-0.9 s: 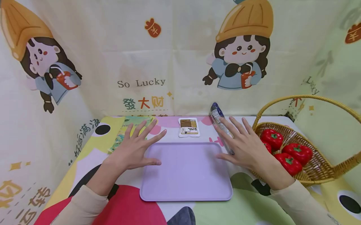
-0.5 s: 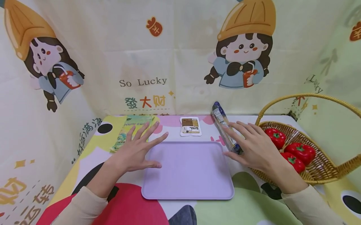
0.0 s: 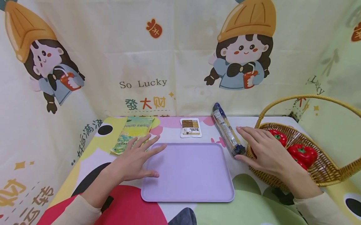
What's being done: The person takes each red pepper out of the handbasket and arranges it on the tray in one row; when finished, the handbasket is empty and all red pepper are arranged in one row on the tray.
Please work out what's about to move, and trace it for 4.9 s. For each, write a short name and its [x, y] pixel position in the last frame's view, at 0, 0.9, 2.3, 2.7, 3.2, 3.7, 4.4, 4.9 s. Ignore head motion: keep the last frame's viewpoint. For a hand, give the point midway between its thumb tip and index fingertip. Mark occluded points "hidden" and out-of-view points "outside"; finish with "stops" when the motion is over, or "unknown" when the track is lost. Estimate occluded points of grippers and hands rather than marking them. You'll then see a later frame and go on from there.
red bell pepper: [301, 165] [301, 165] [301, 165] [301, 165] [301, 165] [301, 165] [273, 166] [274, 167]
left hand: [161, 163] [159, 171] [152, 177] [149, 178] [147, 180] stops
right hand: [238, 145] [257, 148] [276, 154] [278, 156] [284, 164] [287, 168] [284, 165] [287, 164]

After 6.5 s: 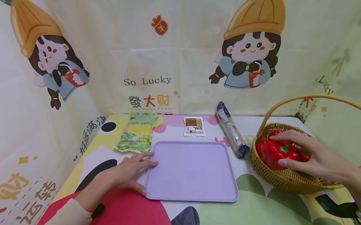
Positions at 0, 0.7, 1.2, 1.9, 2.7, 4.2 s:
red bell pepper: [279, 155] [264, 153] [252, 151] [236, 148] [218, 145] [190, 152]
right hand: [279, 153] [265, 152] [252, 150] [235, 148] [216, 146] [185, 154]

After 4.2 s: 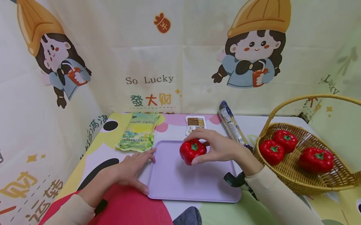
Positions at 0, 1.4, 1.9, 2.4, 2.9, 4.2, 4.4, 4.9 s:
red bell pepper: [193, 152] [178, 147] [176, 146] [173, 147] stops
right hand: [188, 154] [172, 146] [172, 146] [170, 147] [170, 147] [180, 147] [185, 148] [195, 147]

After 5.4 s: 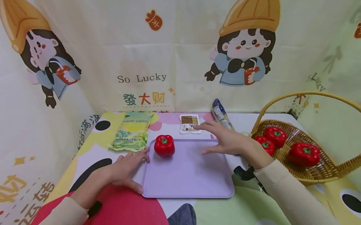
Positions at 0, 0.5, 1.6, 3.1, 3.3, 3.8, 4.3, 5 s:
right hand: [198, 142] [204, 144] [227, 141] [250, 144] [253, 145] [260, 144] [263, 144] [263, 145]

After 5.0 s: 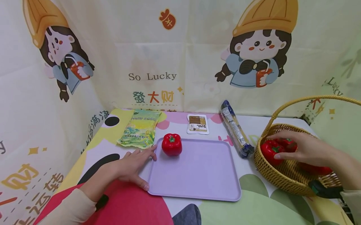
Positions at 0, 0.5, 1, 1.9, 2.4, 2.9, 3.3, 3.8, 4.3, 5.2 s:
red bell pepper: [272, 152] [274, 152] [274, 153] [275, 151] [274, 148] [273, 148] [270, 147] [255, 145] [244, 144] [224, 144]
right hand: [274, 150] [273, 152] [274, 155] [273, 153] [273, 150] [273, 150] [270, 148] [253, 148] [242, 146] [223, 147]

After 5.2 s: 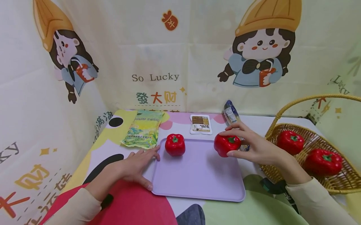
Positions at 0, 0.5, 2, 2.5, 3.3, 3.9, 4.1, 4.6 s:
red bell pepper: [227, 144] [219, 144] [201, 143] [198, 143] [195, 143] stops
right hand: [226, 147] [219, 145] [198, 144] [197, 143] [194, 142] [195, 142] [197, 143] [207, 143]

